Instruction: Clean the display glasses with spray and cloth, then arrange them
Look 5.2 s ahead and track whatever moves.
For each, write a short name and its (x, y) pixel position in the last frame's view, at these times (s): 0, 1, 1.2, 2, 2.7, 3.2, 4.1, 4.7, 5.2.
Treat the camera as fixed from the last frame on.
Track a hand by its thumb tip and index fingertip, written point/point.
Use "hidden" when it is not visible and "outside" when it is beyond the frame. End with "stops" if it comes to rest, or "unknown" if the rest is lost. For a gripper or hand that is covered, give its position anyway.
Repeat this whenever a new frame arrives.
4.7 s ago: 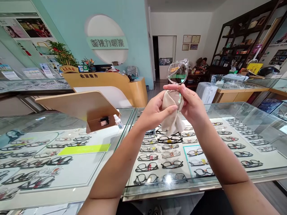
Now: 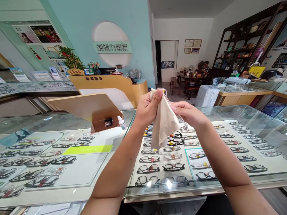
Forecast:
clear-framed glasses: (173, 109) (179, 104) (179, 106) (163, 82) (162, 83) (161, 84) (158, 85) (165, 83) (167, 82)
beige cleaning cloth: (164, 118) (149, 104) (151, 107) (132, 97) (129, 98) (128, 99) (127, 99) (132, 99) (134, 100)
left hand: (164, 87)/(165, 105) (175, 109)/(166, 87) (176, 113)/(167, 87) (158, 94)/(137, 79) (155, 98)/(135, 79) (155, 94)/(134, 80) (153, 93)/(133, 77) (155, 94)/(142, 80) (156, 93)/(144, 80)
right hand: (168, 108)/(167, 119) (180, 97)/(176, 113) (179, 99)/(178, 116) (183, 96)/(190, 79) (178, 94)/(187, 80) (177, 97)/(185, 83) (174, 97)/(182, 85) (181, 95)/(190, 80) (181, 95)/(191, 79)

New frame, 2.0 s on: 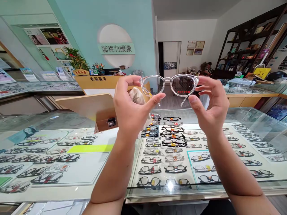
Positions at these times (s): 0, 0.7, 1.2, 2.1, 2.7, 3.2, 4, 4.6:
clear-framed glasses: (169, 84) (167, 85) (166, 86) (164, 87) (170, 85) (172, 84) (168, 85) (169, 84)
left hand: (163, 96)/(142, 81) (161, 99)/(141, 81) (161, 95)/(140, 82) (158, 94)/(139, 78) (160, 96)/(147, 81) (161, 94)/(149, 82) (160, 93)/(145, 78) (161, 93)/(146, 78)
right hand: (189, 97)/(195, 81) (184, 96)/(192, 82) (182, 98)/(190, 85) (179, 99)/(188, 86) (187, 96)/(195, 82) (187, 97)/(197, 81) (184, 98)/(187, 86) (185, 98)/(190, 83)

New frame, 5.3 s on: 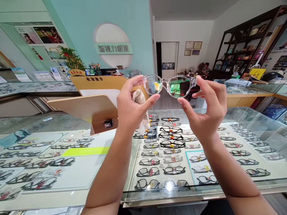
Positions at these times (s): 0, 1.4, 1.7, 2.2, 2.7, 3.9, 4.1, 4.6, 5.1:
clear-framed glasses: (167, 85) (173, 88) (174, 88) (173, 89) (174, 88) (149, 116) (139, 135) (138, 143) (139, 144)
beige cleaning cloth: (140, 103) (142, 102) (143, 102) (145, 105) (151, 119) (123, 134) (126, 120) (140, 129) (142, 131)
left hand: (162, 98)/(144, 78) (166, 103)/(141, 80) (168, 102)/(143, 80) (171, 103)/(144, 77) (162, 93)/(149, 85) (131, 113)/(127, 118) (132, 120)/(130, 123) (142, 131)/(143, 132) (143, 135)/(144, 136)
right hand: (182, 99)/(194, 75) (204, 85)/(198, 83) (205, 85)/(197, 80) (202, 84)/(196, 87) (206, 84)/(194, 87) (153, 125)/(156, 124) (141, 143)/(145, 142) (145, 146)/(145, 148) (145, 148)/(145, 149)

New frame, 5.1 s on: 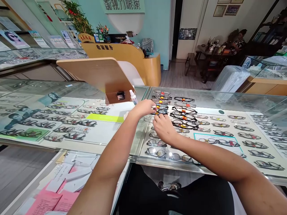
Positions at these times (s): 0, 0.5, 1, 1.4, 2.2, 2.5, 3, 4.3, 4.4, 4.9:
clear-framed glasses: (150, 119) (150, 119) (149, 119) (150, 119) (166, 123) stops
beige cleaning cloth: (153, 107) (127, 115) (128, 116) (127, 115) (146, 108) (151, 105) (191, 95) (182, 72) stops
black-framed glasses: (160, 112) (160, 111) (161, 111) (161, 112) (160, 93) (167, 76) hidden hidden hidden hidden
left hand: (154, 112)/(155, 112) (156, 113)/(156, 113) (156, 113)/(157, 113) (157, 112)/(157, 113) (157, 92)/(153, 94) (162, 77)/(155, 82) (250, 34)/(204, 55) (233, 70)/(200, 62) (233, 73)/(201, 63) (227, 79)/(202, 64)
right hand: (156, 124)/(156, 125) (156, 124)/(156, 126) (152, 125)/(153, 125) (146, 131)/(149, 131) (142, 132)/(147, 130) (170, 86)/(171, 92) (243, 49)/(222, 72) (216, 58)/(213, 80) (218, 56)/(214, 80) (218, 59)/(215, 82)

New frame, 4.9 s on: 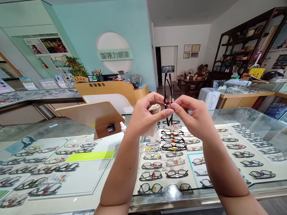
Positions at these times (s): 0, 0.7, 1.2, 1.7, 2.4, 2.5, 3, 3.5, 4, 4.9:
beige cleaning cloth: (155, 112) (155, 112) (159, 114) (158, 110) (158, 130) (157, 132) (144, 145) (126, 160) (126, 157) (149, 149)
black-framed glasses: (168, 99) (169, 99) (173, 102) (166, 99) (166, 96) (165, 98) (152, 109) (155, 106) (157, 106) (173, 127)
small white spray bottle: (123, 127) (123, 127) (123, 127) (123, 127) (123, 127) (123, 127) (123, 127) (124, 129) (123, 130) (151, 130)
left hand: (178, 114)/(167, 105) (175, 112)/(167, 105) (177, 114)/(171, 109) (168, 101)/(163, 104) (173, 99)/(163, 104) (170, 98)/(164, 104) (145, 107)/(153, 111) (125, 125)/(118, 124) (129, 129)/(125, 130) (157, 133)/(157, 134)
right hand: (170, 105)/(175, 114) (185, 95)/(187, 101) (177, 95)/(195, 80) (188, 103)/(185, 88) (162, 117)/(159, 107) (159, 116)/(159, 107) (147, 118)/(148, 118) (149, 115)/(150, 114) (151, 115)/(152, 113) (170, 129)/(168, 132)

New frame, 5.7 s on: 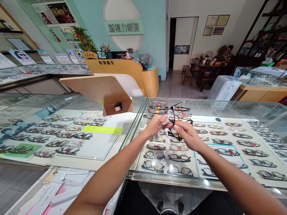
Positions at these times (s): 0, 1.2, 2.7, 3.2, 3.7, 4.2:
beige cleaning cloth: (144, 130) (142, 122) (139, 107) (171, 142) stops
black-framed glasses: (175, 122) (194, 111) (206, 113) (202, 115) (190, 119) (185, 121)
small white spray bottle: (163, 121) (136, 98) (139, 112) stops
left hand: (169, 114)/(164, 127) (142, 99)/(138, 100) (144, 104)/(133, 98) (183, 126)/(169, 120) (182, 126)/(170, 121) (180, 125)/(166, 120)
right hand: (174, 126)/(167, 131) (198, 110)/(194, 117) (212, 110)/(209, 120) (209, 113)/(205, 124) (193, 115)/(191, 125) (188, 119)/(184, 128)

